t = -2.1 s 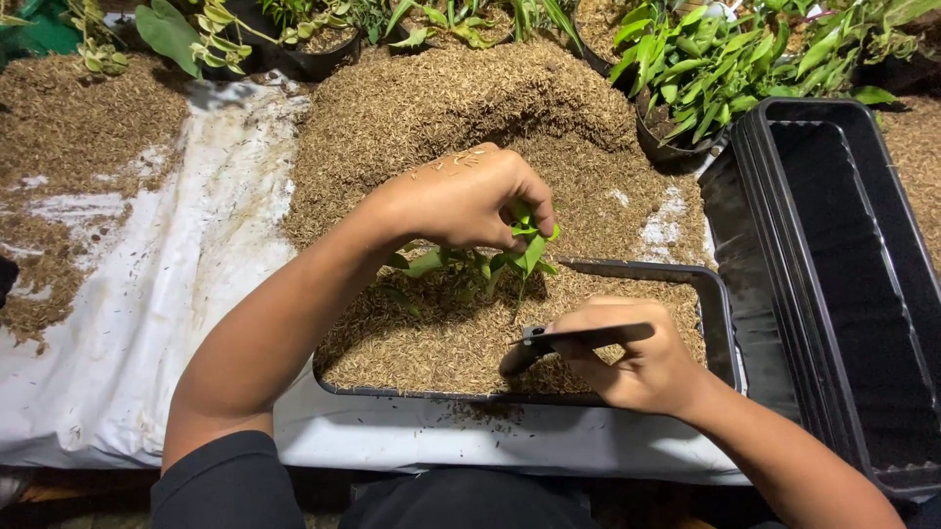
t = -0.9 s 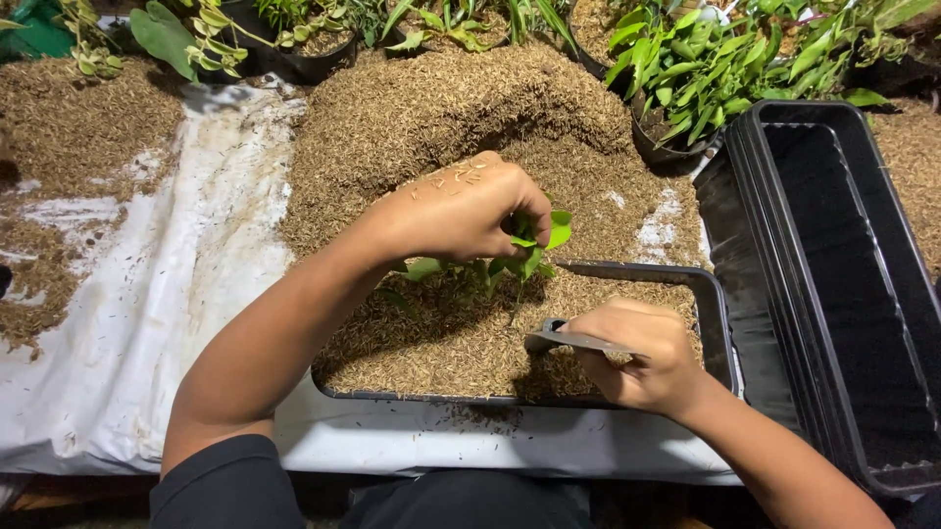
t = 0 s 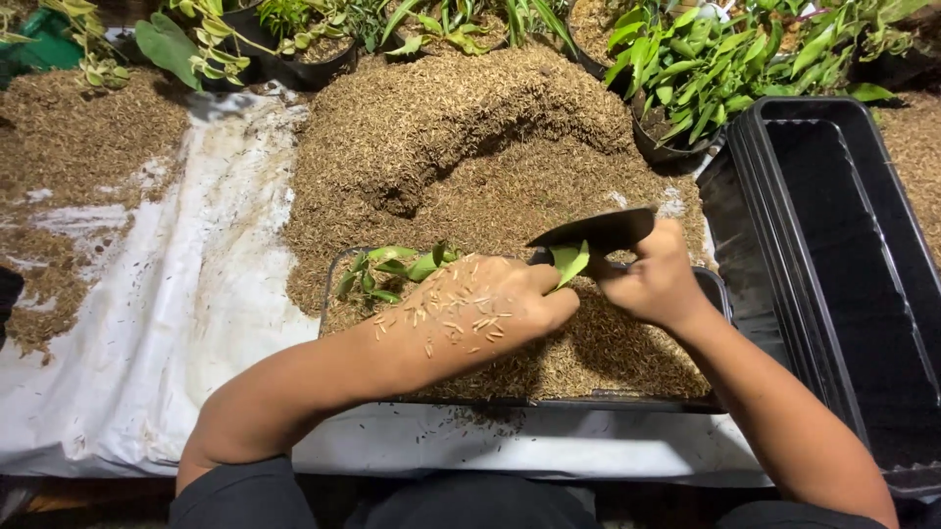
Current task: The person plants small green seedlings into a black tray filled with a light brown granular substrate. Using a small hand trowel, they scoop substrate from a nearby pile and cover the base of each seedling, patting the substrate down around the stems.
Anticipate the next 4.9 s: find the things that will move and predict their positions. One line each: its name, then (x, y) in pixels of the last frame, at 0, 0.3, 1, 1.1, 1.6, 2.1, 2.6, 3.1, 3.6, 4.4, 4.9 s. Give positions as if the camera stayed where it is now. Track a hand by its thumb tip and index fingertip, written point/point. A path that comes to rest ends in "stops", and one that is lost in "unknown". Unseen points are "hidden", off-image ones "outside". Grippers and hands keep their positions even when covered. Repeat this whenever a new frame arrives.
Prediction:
small dark hand trowel: (585, 235) (572, 236) (576, 262) (589, 257) (578, 234) (562, 247) (629, 273) (605, 338) (590, 354) (580, 363) (577, 373)
bright green broad-leaved seedling: (566, 266) (561, 268) (529, 284) (531, 283) (545, 283) (546, 285) (545, 289) (539, 273) (543, 271) (545, 262) (522, 277)
left hand: (540, 295)/(546, 302) (538, 302)/(547, 301) (534, 307)/(541, 301) (527, 306)/(533, 300) (525, 322)/(532, 309) (516, 322)/(525, 309) (503, 300)/(535, 300) (505, 288)/(540, 288) (509, 285)/(546, 284) (513, 279)/(559, 269) (335, 277)/(365, 256)
right hand: (571, 251)/(574, 240) (559, 257)/(559, 250) (558, 271)/(554, 266) (575, 267)/(570, 265) (569, 244)/(566, 239) (554, 262)/(546, 263) (604, 284)/(596, 281) (616, 342)/(592, 340) (594, 357)/(574, 350) (596, 377)/(558, 351) (607, 393)/(564, 365)

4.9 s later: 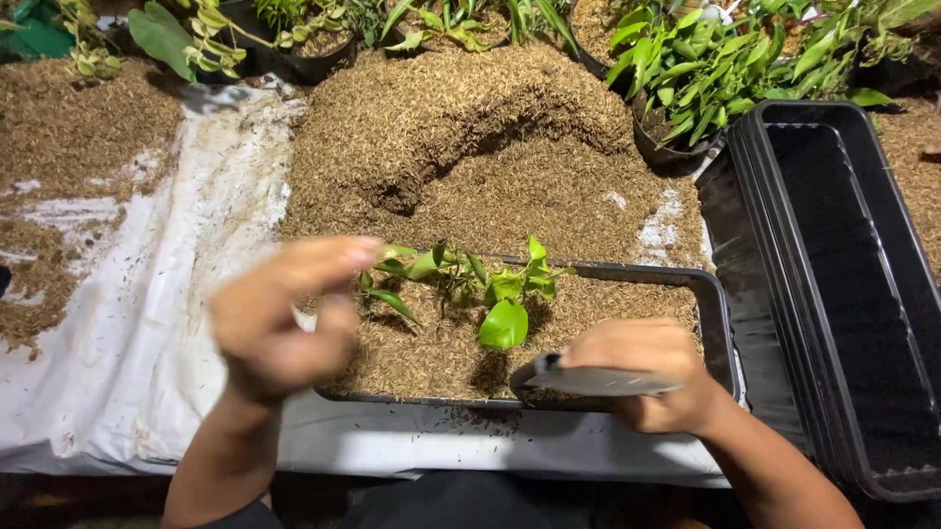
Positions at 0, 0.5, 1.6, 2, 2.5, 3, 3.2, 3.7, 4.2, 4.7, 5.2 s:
small dark hand trowel: (579, 379) (586, 337) (520, 345) (535, 349) (560, 384) (592, 373) (579, 356) (604, 257) (619, 209) (623, 215) (589, 212)
left hand: (334, 280)/(366, 258) (339, 249)/(378, 242) (329, 243)/(352, 255) (333, 241)/(356, 254) (332, 239)/(350, 262) (331, 240)/(351, 266) (337, 242)/(355, 256) (328, 247)/(347, 257) stops
right hand: (611, 401)/(565, 369) (607, 348)/(585, 336) (533, 360)/(509, 327) (550, 357)/(526, 340) (571, 382)/(548, 371) (603, 380)/(583, 363) (586, 361)/(560, 349) (591, 265)/(587, 256) (597, 221)/(595, 214) (604, 225)/(602, 214) (567, 230)/(564, 222)

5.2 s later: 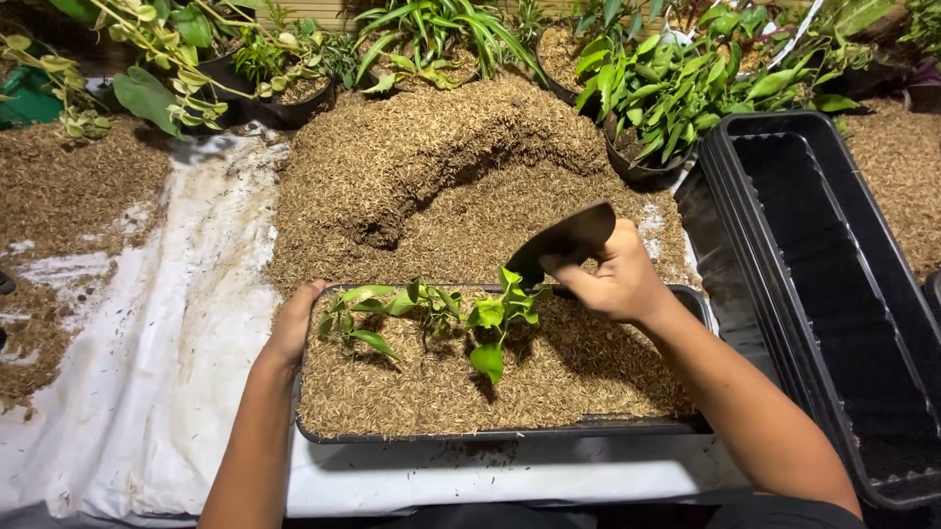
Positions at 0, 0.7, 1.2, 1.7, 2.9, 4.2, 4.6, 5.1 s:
small dark hand trowel: (556, 242) (529, 126) (517, 179) (440, 171) (555, 235) (559, 416) (569, 418) (599, 359)
left hand: (312, 286)/(335, 294) (315, 284)/(334, 298) (316, 284)/(335, 295) (314, 288)/(326, 288) (314, 285)/(340, 292) (316, 278)/(322, 271) stops
right hand: (536, 262)/(533, 254) (553, 161)/(548, 135) (558, 197)/(542, 182) (489, 192)/(461, 181) (564, 228)/(573, 240) (595, 404)/(635, 421) (626, 407)/(662, 442) (642, 394)/(621, 349)

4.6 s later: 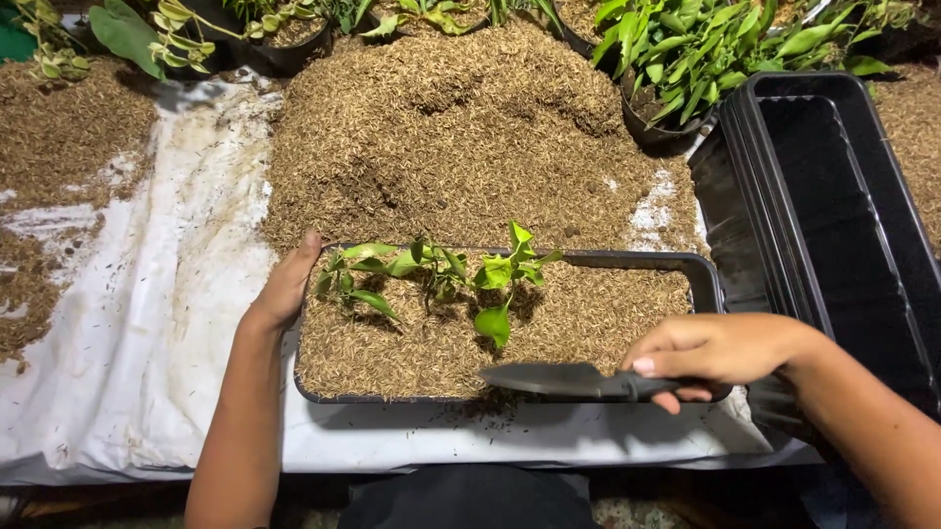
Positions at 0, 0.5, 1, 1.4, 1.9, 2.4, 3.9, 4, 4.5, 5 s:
small dark hand trowel: (573, 382) (610, 323) (585, 326) (529, 394) (550, 341) (546, 375) (578, 349) (580, 336) (553, 343) (522, 349)
left hand: (312, 233)/(318, 226) (312, 235)/(319, 225) (304, 230)/(329, 237) (307, 230)/(330, 238) (299, 231)/(330, 241) (310, 234)/(319, 227) (305, 230)/(331, 241) stops
right hand: (634, 373)/(668, 408) (654, 360)/(634, 313) (559, 344)/(551, 290) (541, 414)/(508, 383) (552, 346)/(528, 330) (550, 378)/(532, 361) (586, 358)/(562, 338) (587, 341)/(565, 330) (562, 347)/(538, 340) (540, 355)/(507, 337)

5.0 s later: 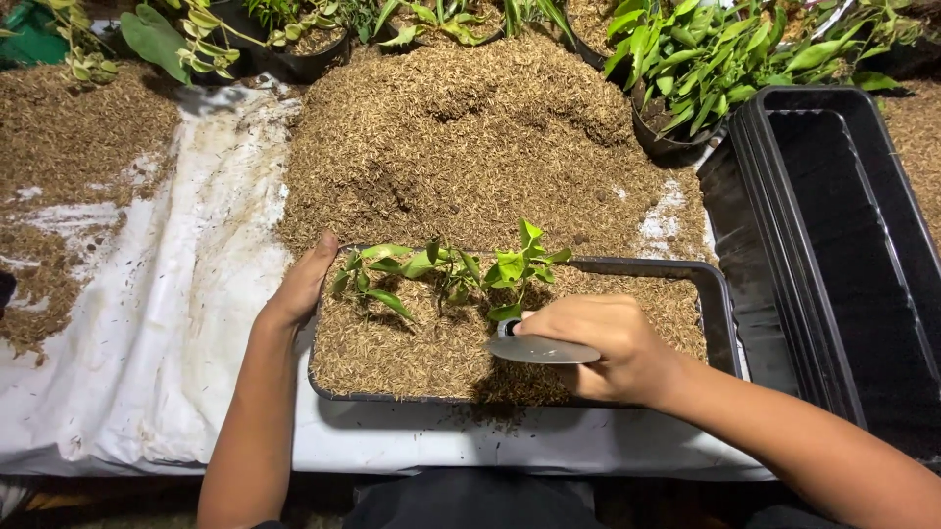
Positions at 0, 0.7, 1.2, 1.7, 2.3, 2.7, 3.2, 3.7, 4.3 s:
small dark hand trowel: (535, 348) (551, 377) (608, 365) (586, 350) (663, 129) (616, 212) (596, 214) (619, 266) (583, 261)
left hand: (317, 234)/(345, 247) (316, 235)/(346, 253) (314, 234)/(345, 252) (317, 235)/(346, 245) (331, 233)/(337, 232) (320, 235)/(342, 242) (321, 233)/(340, 240) (330, 235)/(330, 229) (319, 233)/(346, 254)
right hand: (553, 354)/(520, 336) (562, 376)/(536, 371) (614, 378)/(593, 364) (593, 355)/(569, 340) (676, 168)/(688, 159) (635, 230)/(645, 230) (598, 217)/(599, 228) (647, 274)/(665, 281) (606, 270)/(584, 241)

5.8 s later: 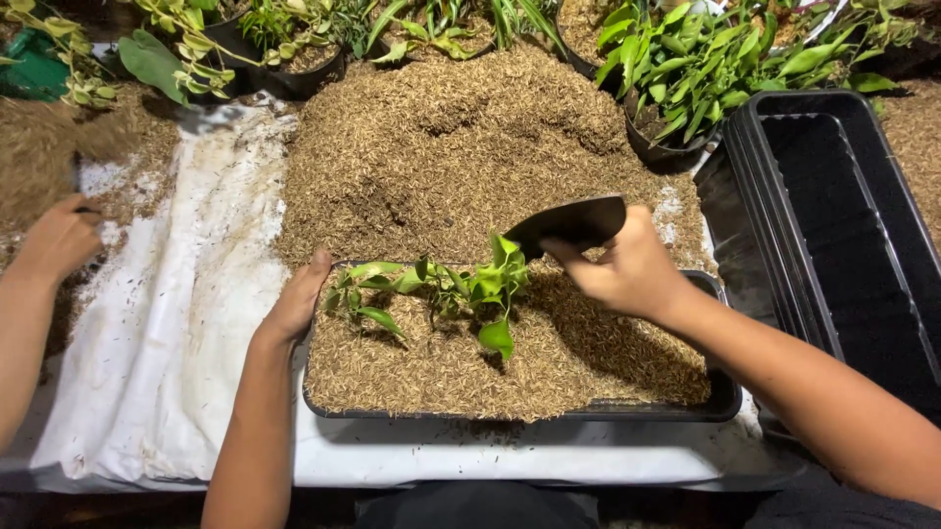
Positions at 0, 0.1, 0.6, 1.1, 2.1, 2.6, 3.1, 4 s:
small dark hand trowel: (562, 228) (566, 215) (605, 235) (580, 260) (567, 206) (567, 209) (569, 211) (521, 248)
bright green broad-leaved seedling: (497, 288) (497, 288) (497, 288) (497, 288) (504, 295) (518, 309) stops
left hand: (315, 249)/(344, 273) (319, 248)/(346, 272) (313, 249)/(345, 273) (308, 252)/(339, 265) (472, 290)/(502, 293) (492, 269)/(504, 275) (492, 349)/(495, 333) (513, 378)/(504, 370)
right hand: (541, 243)/(530, 230) (546, 233)/(534, 219) (589, 250)/(581, 241) (550, 293)/(546, 273) (588, 221)/(595, 219) (586, 234)/(591, 229) (590, 217)/(587, 223) (548, 246)/(540, 234)

